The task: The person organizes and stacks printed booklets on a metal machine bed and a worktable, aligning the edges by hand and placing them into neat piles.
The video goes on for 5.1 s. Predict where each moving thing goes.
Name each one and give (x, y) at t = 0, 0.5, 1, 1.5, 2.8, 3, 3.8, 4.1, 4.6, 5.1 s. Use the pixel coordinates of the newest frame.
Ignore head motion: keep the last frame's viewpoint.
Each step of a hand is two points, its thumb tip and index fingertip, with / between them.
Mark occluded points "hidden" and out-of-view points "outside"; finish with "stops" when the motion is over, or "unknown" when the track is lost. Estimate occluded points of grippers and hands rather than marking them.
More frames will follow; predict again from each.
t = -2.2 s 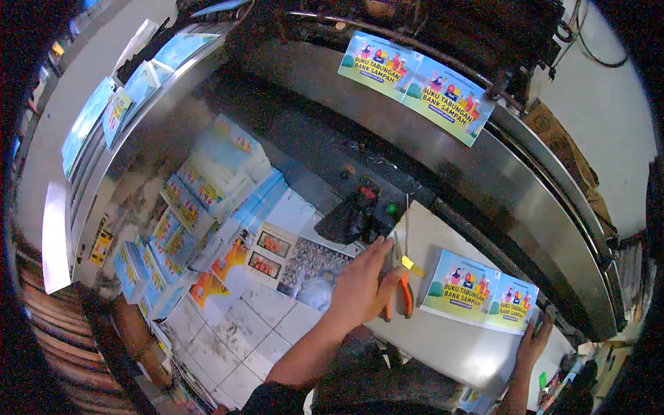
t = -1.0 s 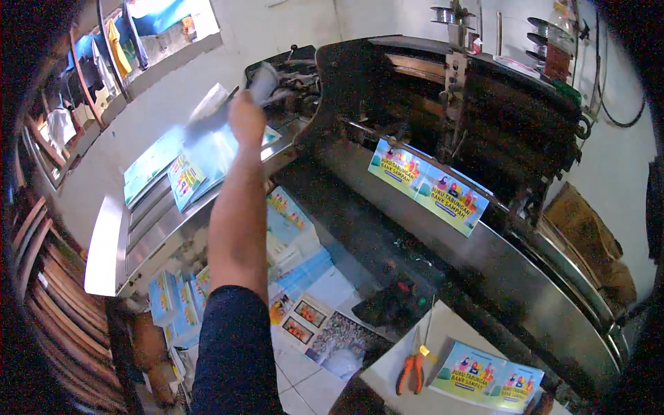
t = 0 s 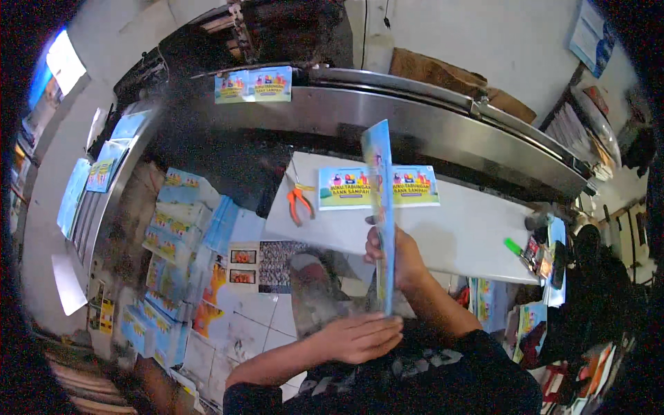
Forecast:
blue and yellow printed booklet: (382, 213) (370, 301) (354, 302) (345, 303) (389, 268) (398, 256) (401, 271) (393, 249) (418, 217) (406, 98)
left hand: (382, 343)/(396, 337) (332, 277)/(326, 266) (326, 283)/(326, 272) (326, 286)/(323, 277) (343, 246)/(337, 238) (355, 232)/(344, 218) (355, 289)/(354, 280) (393, 298)/(399, 284) (387, 294)/(398, 272) (379, 301)/(383, 285)
right hand: (388, 222)/(373, 222) (373, 303)/(362, 299) (382, 298)/(379, 288) (372, 306)/(373, 296) (435, 267)/(434, 250) (412, 280)/(411, 247) (411, 294)/(404, 260) (411, 263)/(409, 232) (447, 179)/(443, 168) (413, 137)/(408, 124)

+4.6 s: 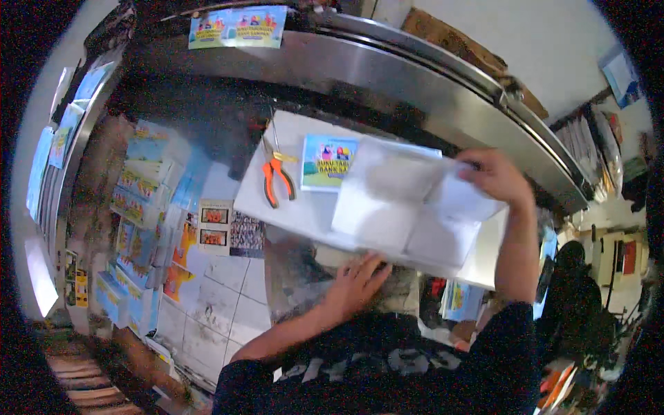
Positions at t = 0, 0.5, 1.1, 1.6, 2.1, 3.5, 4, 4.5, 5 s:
blue and yellow printed booklet: (415, 205) (422, 65) (407, 59) stops
blue and yellow printed booklet: (332, 163) (332, 163) (409, 201) (410, 206) (402, 226) hidden hidden hidden hidden
blue and yellow printed booklet: hidden hidden hidden hidden hidden (383, 227) (396, 203) (413, 7) (393, 56)
left hand: (371, 288)/(386, 267) (360, 292)/(366, 277) (392, 285)/(393, 256) (362, 263)/(359, 245) (335, 238)/(325, 204) (352, 242)/(331, 208) (381, 271)/(389, 250) (371, 293)/(374, 275) (364, 283)/(362, 262)
right hand: (463, 177)/(460, 162) (428, 114)/(424, 97) (417, 223)/(432, 195) (440, 232)/(431, 210) (454, 235)/(465, 217) (414, 266)/(409, 237) (432, 173)/(434, 161) (473, 52)/(459, 33) (406, 270)/(399, 236)

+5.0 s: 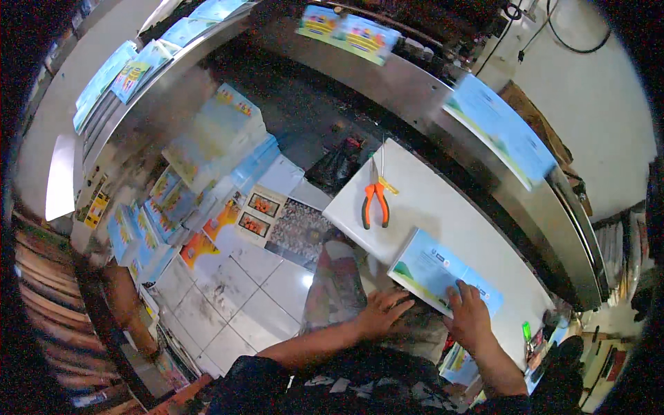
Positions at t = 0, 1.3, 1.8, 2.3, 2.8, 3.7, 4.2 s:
blue and yellow printed booklet: hidden hidden hidden (446, 267) (444, 257) (498, 126) (470, 103)
blue and yellow printed booklet: (444, 276) (388, 54) (388, 54) (388, 54) (388, 54) hidden hidden
blue and yellow printed booklet: hidden (445, 265) (463, 245) (506, 129) (477, 107) stops
left hand: (402, 321)/(411, 302) (399, 309)/(409, 287) (396, 304)/(406, 284) (403, 290)/(408, 275) (402, 304)/(410, 284) (402, 288)/(408, 276) (401, 295)/(407, 282)
right hand: (447, 319)/(453, 288) (450, 310)/(455, 277) (516, 250)/(513, 241) (520, 159)/(515, 144) (458, 300)/(461, 269) (508, 156)/(505, 142) (474, 214)/(483, 199)

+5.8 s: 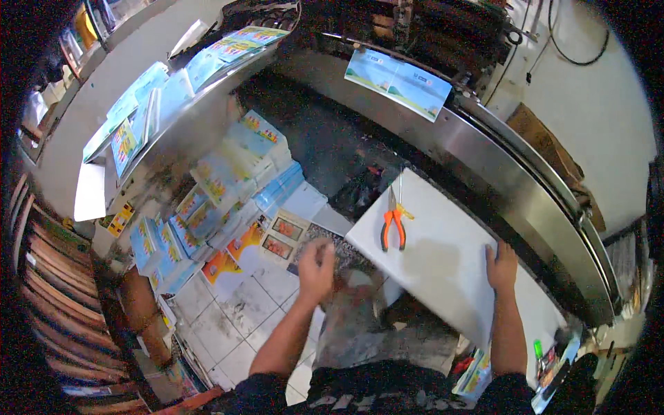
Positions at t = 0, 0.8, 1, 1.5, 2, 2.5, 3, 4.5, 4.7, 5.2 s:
blue and yellow printed booklet: (397, 83) (360, 63) (355, 61) (248, 87) (168, 5) outside outside outside outside outside
left hand: (331, 247)/(327, 240) (334, 83)/(337, 90) (335, 97)/(337, 105) (259, 146)/(268, 143) (196, 95)/(216, 89) (218, 57)/(236, 58) (238, 52)/(252, 54) (245, 60)/(253, 57) (251, 61)/(258, 58) (238, 61)/(247, 58)
right hand: (487, 249)/(500, 237) (482, 271)/(494, 258) (486, 277)/(499, 260) (373, 146)/(386, 130) (216, 65)/(231, 60) (238, 33)/(247, 15) (275, 28)/(294, 21) (285, 43)/(296, 40) (294, 51)/(308, 56) (287, 56)/(299, 57)

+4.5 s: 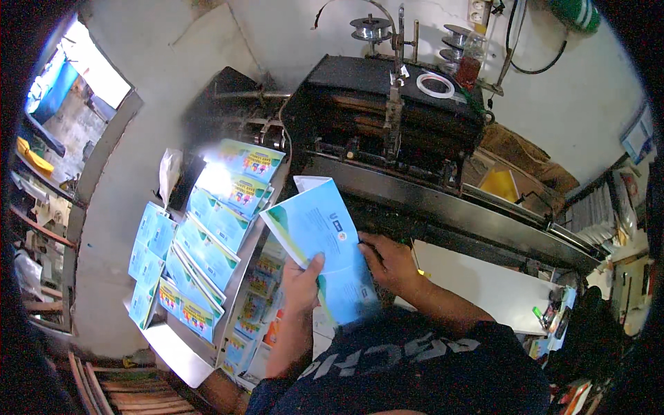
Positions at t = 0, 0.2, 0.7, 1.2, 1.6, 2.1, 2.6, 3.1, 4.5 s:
blue and yellow printed booklet: (327, 249) (328, 250) (322, 252) (325, 254) (342, 245) (336, 247) (359, 235) (350, 235) (332, 251)
left hand: (322, 256)/(316, 241) (327, 255)/(323, 243) (316, 257)/(314, 245) (321, 264)/(320, 251) (328, 268)/(327, 261) (328, 264)/(328, 256) (373, 272)/(371, 244) (344, 249)/(336, 234) (310, 247)/(325, 238)
right hand: (359, 251)/(358, 238) (359, 246)/(361, 235) (361, 257)/(362, 247) (366, 268)/(369, 266) (369, 257)/(373, 249) (371, 258)/(376, 256) (387, 241)/(373, 229) (390, 242)/(371, 243) (368, 260)/(353, 237)

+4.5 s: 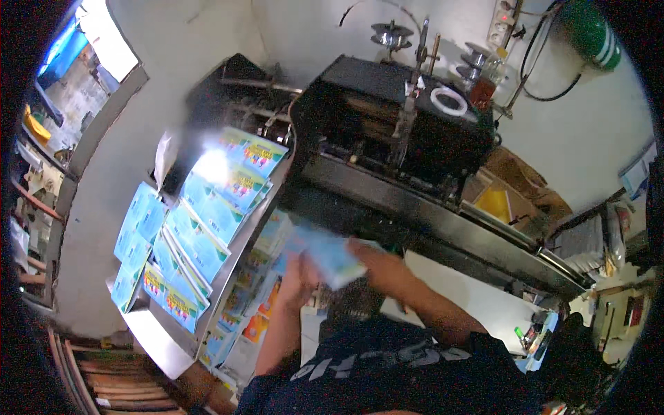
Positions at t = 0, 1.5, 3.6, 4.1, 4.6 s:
blue and yellow printed booklet: (327, 255) (309, 336) (311, 345) (313, 347) (308, 341)
left hand: (306, 250)/(320, 241) (296, 352)/(296, 356) stops
right hand: (361, 268)/(349, 243) (441, 28)/(446, 23) unknown

